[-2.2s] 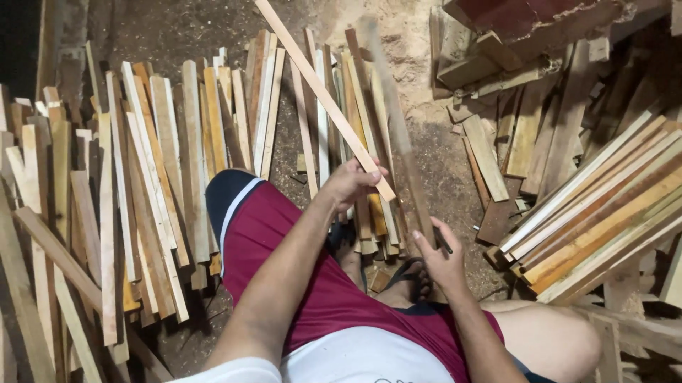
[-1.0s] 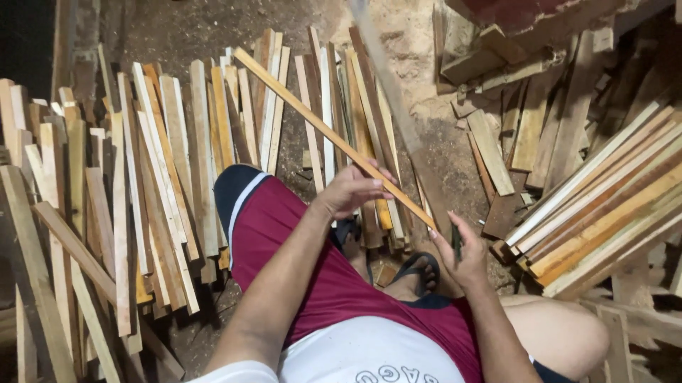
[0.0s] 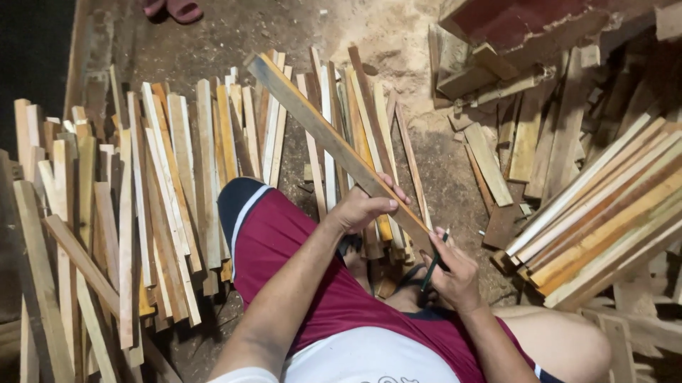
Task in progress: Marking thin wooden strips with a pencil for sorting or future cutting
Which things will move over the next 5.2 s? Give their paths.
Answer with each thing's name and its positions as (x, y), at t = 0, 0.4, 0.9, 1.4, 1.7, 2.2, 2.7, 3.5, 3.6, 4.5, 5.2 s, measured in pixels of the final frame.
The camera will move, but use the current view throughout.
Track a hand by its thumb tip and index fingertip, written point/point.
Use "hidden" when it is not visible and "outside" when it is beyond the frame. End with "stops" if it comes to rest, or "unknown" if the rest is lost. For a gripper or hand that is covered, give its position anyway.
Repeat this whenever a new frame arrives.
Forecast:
flat gray-brown wooden template slat: (339, 151) (392, 183) (394, 185) (355, 143) (357, 140) (302, 128) (403, 189) (329, 125) (369, 145) (437, 176) (473, 212)
dark green pencil: (434, 263) (475, 223) (471, 205) (451, 225) (457, 213) (484, 259) (489, 197) (509, 279) (504, 285) (496, 288) (539, 255)
orange-tan wooden strip: (345, 144) (403, 176) (407, 175) (370, 136) (369, 126) (312, 115) (415, 177) (340, 116) (379, 137) (522, 165) (629, 214)
left hand: (398, 207)/(391, 183) (434, 267)/(437, 250) (423, 274)/(425, 268) (409, 245)/(414, 233) (418, 258)/(427, 241) (376, 189)/(368, 161) (436, 283)/(439, 273) (404, 205)/(398, 176) (419, 213)/(420, 183) (441, 240)/(452, 217) (458, 229)/(467, 233)
right hand: (425, 255)/(432, 237) (464, 197)/(446, 180) (441, 173)/(422, 168) (428, 202)/(413, 201) (427, 186)/(412, 181) (463, 252)/(458, 250) (464, 166)/(448, 153) (487, 258)/(473, 267) (484, 253)/(473, 243) (490, 260)/(476, 261) (542, 255)/(557, 262)

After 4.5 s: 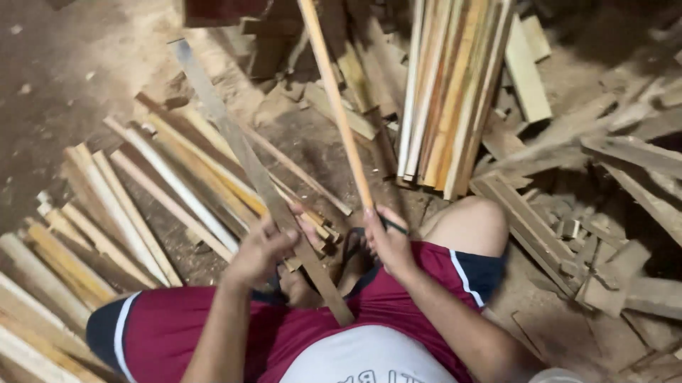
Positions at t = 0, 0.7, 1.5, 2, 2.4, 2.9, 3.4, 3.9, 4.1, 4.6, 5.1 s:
flat gray-brown wooden template slat: (261, 181) (328, 179) (233, 153) (216, 181) (219, 172) (202, 158) (169, 207) (170, 205) (162, 209) (236, 198) (243, 201)
dark green pencil: (390, 224) (424, 158) (318, 237) (300, 245) (304, 237) (317, 233) (311, 255) (314, 254) (314, 256) (292, 211) (276, 221)
orange-tan wooden strip: (337, 112) (458, 81) hidden hidden hidden hidden hidden hidden hidden hidden hidden
cream and brown wooden strip: hidden hidden hidden (218, 171) (208, 189) (135, 202) (162, 192) (168, 194) (163, 197) (236, 187) (246, 189)
left hand: (304, 233)/(305, 202) (325, 203)/(338, 199) (269, 195)/(280, 191) (280, 232)/(255, 236) (271, 230)/(264, 226) (228, 220)/(214, 206) (269, 234)/(258, 210) (269, 233)/(258, 209) (263, 233)/(254, 209) (315, 251)/(316, 242) (315, 261)/(313, 254)
right hand: (369, 207)/(364, 213) (426, 157)/(439, 154) (297, 241)/(296, 218) (279, 248)/(284, 225) (284, 244)/(287, 222) (303, 240)/(300, 212) (308, 253)/(293, 230) (310, 250)/(298, 228) (309, 251)/(297, 229) (264, 191)/(247, 181) (238, 208)/(224, 207)

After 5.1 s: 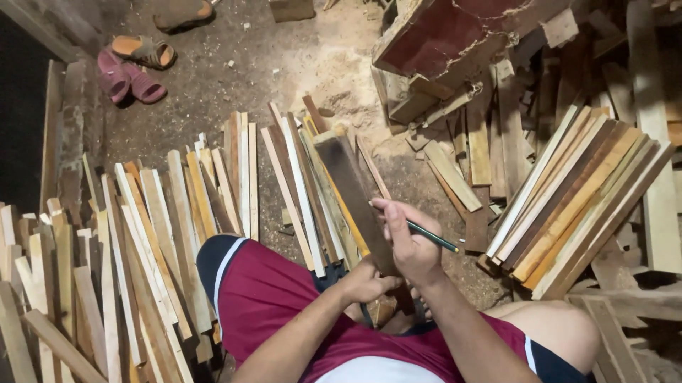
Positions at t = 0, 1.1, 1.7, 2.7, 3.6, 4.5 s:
flat gray-brown wooden template slat: (360, 207) (268, 166) (250, 166) (285, 165) (355, 172) (474, 212)
dark green pencil: (418, 228) (430, 260) (455, 255) (419, 245) (431, 283) (530, 249)
cream and brown wooden strip: (372, 199) (279, 154) (259, 153) (297, 154) (368, 160) (572, 192)
left hand: (395, 286)/(397, 280) (366, 240)/(362, 214) (345, 218)/(336, 193) (382, 249)/(382, 219) (379, 224)/(384, 211) (452, 248)/(452, 268)
right hand: (395, 205)/(381, 200) (402, 248)/(392, 248) (432, 236)/(420, 233) (399, 227)/(386, 227) (412, 263)/(404, 261) (522, 235)/(530, 240)

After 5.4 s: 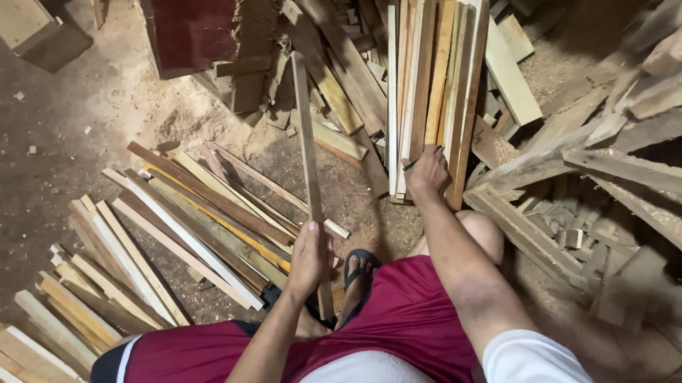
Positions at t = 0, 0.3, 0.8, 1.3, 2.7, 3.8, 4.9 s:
flat gray-brown wooden template slat: (312, 183) (254, 164) (200, 207) (195, 212) (141, 241) (135, 263) (37, 284)
dark green pencil: (418, 161) (343, 208) (303, 261) (295, 270) (311, 268) (314, 281) (297, 254)
white wooden strip: (192, 250) (192, 250) (192, 250) (175, 223) (82, 281) (114, 268) (14, 279)
left hand: (309, 224)/(326, 227) (288, 222)/(295, 213) (232, 246)/(233, 247) (251, 274)/(244, 274) (229, 285)/(225, 254) (232, 279)/(214, 261) (223, 288)/(196, 265)
right hand: (403, 161)/(425, 154) (324, 201)/(321, 199) (280, 271)/(283, 256) (272, 274)/(277, 261) (299, 276)/(291, 252) (299, 289)/(292, 257) (257, 251)/(249, 257)

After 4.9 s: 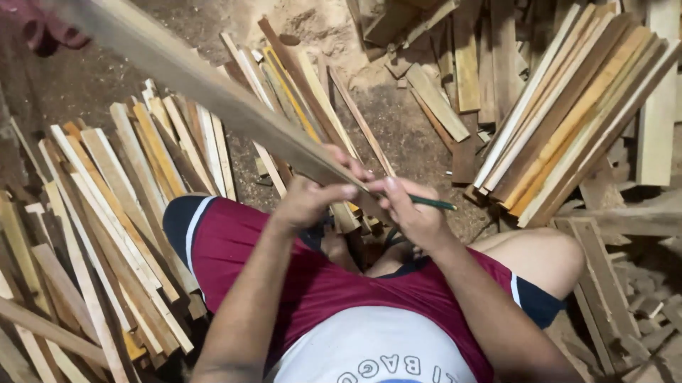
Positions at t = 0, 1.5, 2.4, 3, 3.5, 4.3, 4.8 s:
flat gray-brown wooden template slat: (234, 112) (353, 152) (241, 127) (309, 118) (400, 145) (450, 159) (419, 129)
dark green pencil: (421, 200) (444, 154) (459, 220) (436, 230) (513, 171) (486, 179) (484, 167)
white wooden strip: (245, 94) (366, 137) (245, 112) (368, 113) (539, 96) (520, 109) (520, 109)
left hand: (358, 194)/(347, 163) (414, 246)/(416, 227) (339, 175)/(322, 144) (363, 187)/(363, 126) (405, 242)/(405, 223) (446, 204)/(433, 193) (409, 192)/(401, 181)
right hand: (389, 180)/(373, 183) (408, 121)/(385, 115) (437, 209)/(428, 210) (417, 206)/(401, 210) (508, 152)/(511, 155) (486, 180)/(505, 176) (478, 150)/(484, 150)

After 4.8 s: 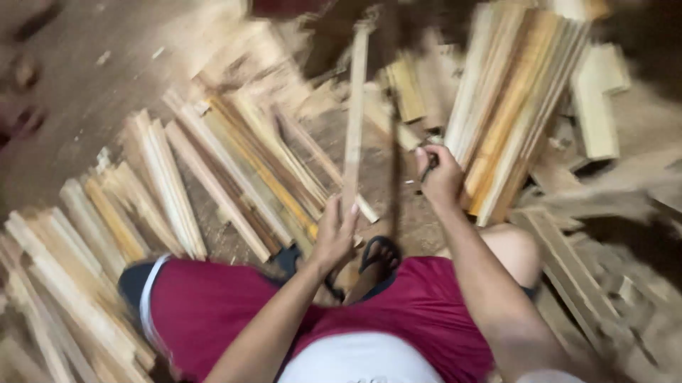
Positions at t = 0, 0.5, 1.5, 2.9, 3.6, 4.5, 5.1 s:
flat gray-brown wooden template slat: (354, 144) (249, 170) (247, 143) (203, 201) (207, 189) (212, 198) (220, 197)
dark green pencil: (428, 167) (328, 238) (324, 229) (341, 261) (348, 255) (350, 259) (352, 262)
pale pink wooden strip: (217, 191) (217, 191) (199, 156) (207, 192) (212, 193) (216, 186) (222, 186)
left hand: (355, 208)/(349, 197) (263, 199)/(277, 197) (261, 202)/(262, 197) (294, 236)/(281, 226) (291, 231)/(302, 218) (301, 240)/(292, 226) (300, 236)/(294, 223)
right hand: (419, 151)/(425, 150) (299, 238)/(307, 224) (303, 228)/(308, 208) (334, 259)/(325, 233) (335, 252)/(333, 229) (339, 255)/(333, 233) (342, 260)/(336, 236)

